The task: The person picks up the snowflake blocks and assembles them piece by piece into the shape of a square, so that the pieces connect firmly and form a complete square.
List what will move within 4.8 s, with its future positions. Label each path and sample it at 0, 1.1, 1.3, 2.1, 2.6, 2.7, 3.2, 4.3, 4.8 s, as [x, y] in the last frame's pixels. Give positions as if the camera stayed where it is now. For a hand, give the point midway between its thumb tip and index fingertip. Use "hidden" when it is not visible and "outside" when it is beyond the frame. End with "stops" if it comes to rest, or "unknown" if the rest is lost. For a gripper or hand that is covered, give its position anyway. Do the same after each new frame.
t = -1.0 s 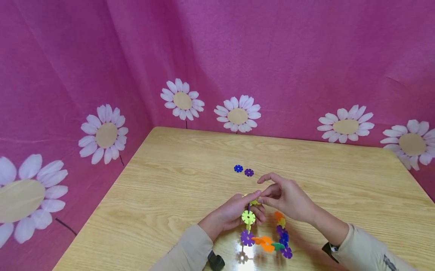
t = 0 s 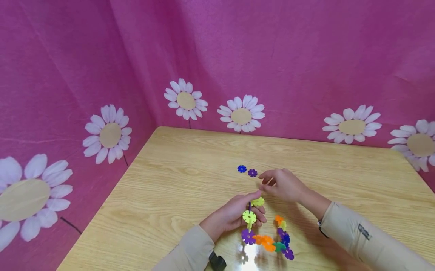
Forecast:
purple snowflake block: [253, 173] [252, 173] [252, 173] [253, 176] [258, 182] [260, 184] [267, 190] [267, 200] [265, 198]
right hand: [261, 181] [253, 172] [254, 172] [254, 175] [260, 180] [262, 182] [269, 186] [271, 194] [268, 192]

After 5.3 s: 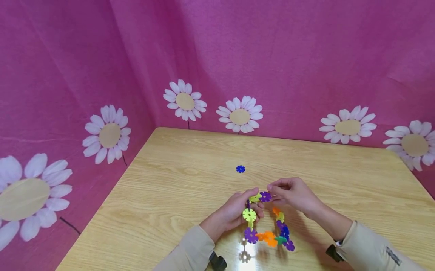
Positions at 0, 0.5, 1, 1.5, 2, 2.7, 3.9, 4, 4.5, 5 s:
multicolored snowflake block assembly: [269, 238] [269, 240] [269, 241] [267, 240] [266, 241] [264, 240] [262, 237] [261, 237] [260, 237] [258, 240]
blue snowflake block: [241, 169] [241, 169] [241, 169] [241, 169] [240, 169] [239, 171] [263, 188] [266, 189] [271, 196] [269, 198]
left hand: [263, 195] [265, 193] [264, 196] [262, 197] [260, 196] [258, 196] [256, 193] [256, 193] [255, 194] [254, 196]
right hand: [268, 186] [259, 182] [254, 172] [249, 165] [241, 167] [243, 168] [265, 183] [269, 185] [274, 194] [272, 195]

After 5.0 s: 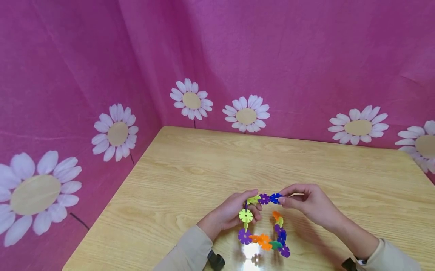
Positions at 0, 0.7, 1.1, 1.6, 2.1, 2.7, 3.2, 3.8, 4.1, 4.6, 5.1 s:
multicolored snowflake block assembly: [264, 241] [266, 243] [266, 242] [267, 240] [263, 239] [263, 241] [263, 243] [267, 244] [271, 243] [275, 242] [282, 237]
purple snowflake block: [264, 199] [265, 201] [264, 198] [265, 197] [262, 196] [263, 199] [264, 202] [265, 202] [268, 201] [273, 199] [280, 199]
blue snowflake block: [276, 199] [276, 201] [275, 199] [275, 196] [273, 196] [273, 200] [274, 204] [275, 204] [277, 202] [283, 200] [289, 199]
left hand: [260, 197] [263, 199] [261, 196] [263, 194] [260, 194] [259, 197] [260, 200] [262, 201] [265, 200] [268, 195] [266, 189]
right hand: [279, 195] [279, 201] [279, 196] [284, 205] [288, 204] [290, 201] [288, 201] [286, 203] [287, 200] [292, 198] [298, 197]

